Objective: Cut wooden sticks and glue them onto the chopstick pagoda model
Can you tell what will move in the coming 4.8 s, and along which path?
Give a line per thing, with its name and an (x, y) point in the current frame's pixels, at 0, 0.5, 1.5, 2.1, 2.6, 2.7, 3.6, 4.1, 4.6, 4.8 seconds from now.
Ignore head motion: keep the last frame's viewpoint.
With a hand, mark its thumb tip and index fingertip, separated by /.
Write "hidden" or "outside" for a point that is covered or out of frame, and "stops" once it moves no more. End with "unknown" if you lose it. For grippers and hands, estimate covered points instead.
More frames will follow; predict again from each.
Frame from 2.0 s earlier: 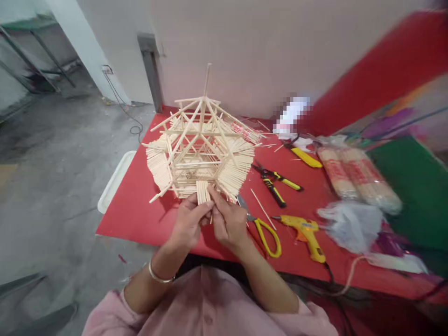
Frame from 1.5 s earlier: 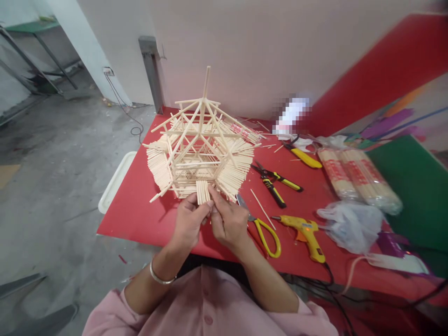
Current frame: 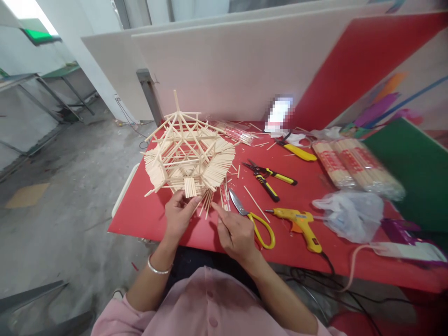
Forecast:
thin wooden stick: hidden hidden hidden hidden hidden hidden (221, 221) (214, 234) (213, 241) (212, 229)
left hand: (201, 198)/(196, 194) (200, 198)/(197, 197) (198, 196)/(196, 194) (192, 202)/(195, 205) (196, 211)/(197, 210) (197, 210)/(197, 209) (213, 234)/(214, 235) (211, 227)/(218, 240) (205, 215)/(209, 225) (204, 213)/(207, 226)
right hand: (221, 220)/(212, 203) (206, 202)/(199, 183) (205, 201)/(197, 185) (218, 213)/(210, 201) (224, 223)/(222, 221) (226, 224)/(224, 221) (225, 226)/(220, 218) (224, 232)/(226, 246) (213, 247)/(207, 257) (212, 237)/(202, 244)

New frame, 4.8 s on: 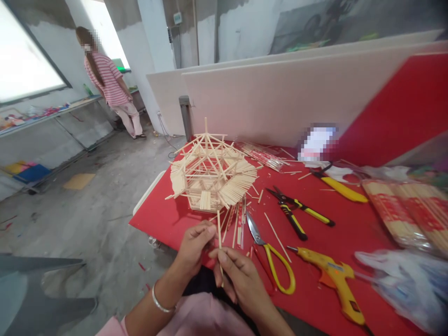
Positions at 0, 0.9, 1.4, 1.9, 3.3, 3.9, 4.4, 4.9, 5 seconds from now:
black and yellow snips: (290, 206) (290, 206) (290, 206) (290, 206) (288, 204) (366, 229) (309, 254) (262, 275) (262, 273)
thin wooden stick: (220, 245) (215, 221) (215, 221) (214, 221) (243, 245) (252, 225) (256, 232) (261, 245) (262, 245)
left hand: (215, 225)/(216, 240) (215, 216)/(217, 222) (214, 214)/(217, 219) (213, 212)/(218, 218) (245, 239)/(243, 246) (253, 232)/(249, 239) (251, 246)/(248, 249) (245, 252)/(254, 261) (248, 251)/(255, 259)
right hand: (218, 251)/(208, 257) (212, 221)/(206, 233) (212, 220)/(205, 229) (211, 221)/(204, 228) (288, 222)/(302, 202) (336, 239)/(316, 213) unknown

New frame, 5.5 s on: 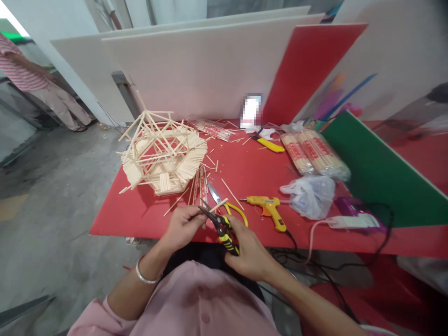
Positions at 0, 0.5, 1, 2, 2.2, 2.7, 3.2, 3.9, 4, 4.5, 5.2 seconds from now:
black and yellow snips: (223, 231) (221, 230) (224, 235) (218, 207) (202, 203) stops
scissors with yellow and red handles: (223, 204) (223, 204) (223, 204) (223, 204) (223, 204) (222, 206) (236, 212) (218, 227) (220, 228) (221, 230) (222, 231)
thin wooden stick: (215, 207) (213, 208) (203, 211) (186, 203) (184, 203) (186, 204) (191, 207) (195, 211) (195, 212) (198, 214) (198, 216)
left hand: (207, 216)/(206, 225) (206, 215)/(204, 224) (202, 209)/(203, 217) (189, 203)/(189, 205) (187, 205)/(187, 205) (188, 207)/(190, 208) (191, 209)/(195, 210) (193, 213)/(200, 214) (195, 213)/(202, 215) (200, 212)/(201, 222) (202, 214)/(200, 226)
right hand: (231, 252)/(218, 220) (230, 252)/(218, 220) (236, 270)/(209, 241) (218, 220)/(228, 201) (197, 215)/(213, 199) (231, 223)/(229, 207) (231, 225)/(239, 204) (210, 239)/(211, 214) (211, 240)/(212, 215) (216, 239)/(216, 219) (216, 243)/(217, 222)

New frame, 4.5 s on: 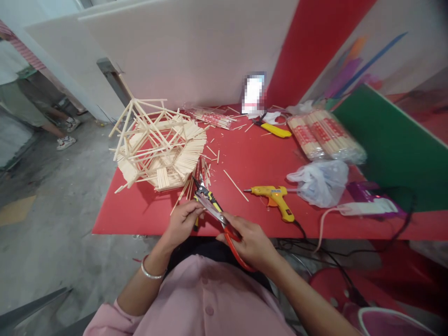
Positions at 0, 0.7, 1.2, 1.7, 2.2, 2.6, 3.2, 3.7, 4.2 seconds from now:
scissors with yellow and red handles: (225, 225) (226, 226) (225, 227) (224, 226) (223, 226) (223, 227) (224, 227) (224, 227) (239, 206)
thin wooden stick: (199, 210) (200, 211) hidden hidden hidden hidden hidden hidden (200, 201)
left hand: (202, 207)/(204, 218) (204, 210)/(202, 221) (203, 210)/(203, 221) (202, 210)/(204, 215) (201, 209)/(203, 210) (201, 209)/(202, 213) (200, 209)/(202, 214) (201, 208)/(200, 220) (200, 204)/(199, 208)
right hand: (220, 235)/(219, 213) (220, 238)/(220, 217) (219, 241)/(220, 218) (217, 237)/(219, 214) (215, 237)/(218, 215) (214, 237)/(216, 218) (215, 238)/(218, 214) (215, 239)/(216, 219) (241, 218)/(243, 205)

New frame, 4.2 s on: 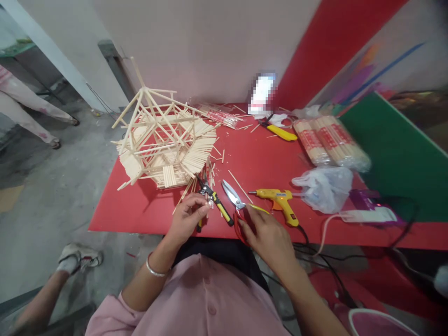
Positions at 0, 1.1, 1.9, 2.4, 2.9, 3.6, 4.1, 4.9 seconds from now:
yellow hot glue gun: (280, 200) (280, 200) (280, 200) (279, 199) (300, 194) (203, 161) (198, 160) (199, 160)
thin wooden stick: (207, 203) (209, 203) (206, 209) (191, 193) (183, 188) (181, 182) (186, 185) (184, 186)
left hand: (208, 206)/(205, 210) (202, 199)/(205, 210) (203, 202)/(203, 212) (196, 199)/(191, 197) (186, 195)/(185, 200) (184, 187)/(185, 196) (187, 192)/(189, 195) (187, 193)/(186, 196)
right hand: (245, 220)/(247, 207) (211, 196)/(211, 201) (209, 210)/(203, 207) (283, 209)/(286, 200) (290, 208)/(296, 210) (207, 168)/(213, 159) stops

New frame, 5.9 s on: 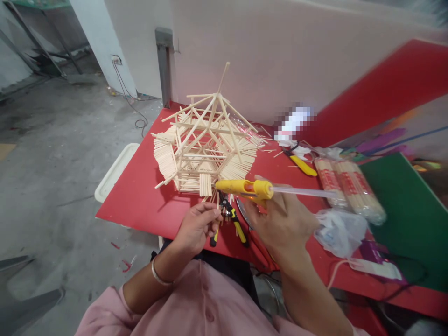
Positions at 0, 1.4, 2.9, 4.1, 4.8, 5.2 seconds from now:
yellow hot glue gun: (250, 189) (298, 226) (297, 221) stops
thin wooden stick: (218, 200) (215, 201) (215, 184) stops
left hand: (222, 208)/(214, 210) (221, 209)/(213, 212) (209, 207)/(207, 215) (207, 198)/(208, 198) (204, 192)/(206, 194) (206, 190)/(206, 192)
right hand: (249, 196)/(259, 191) (292, 225)/(301, 224) (219, 196)/(220, 188) (218, 200)/(220, 191) (217, 201)/(214, 191) (217, 200)/(215, 188)

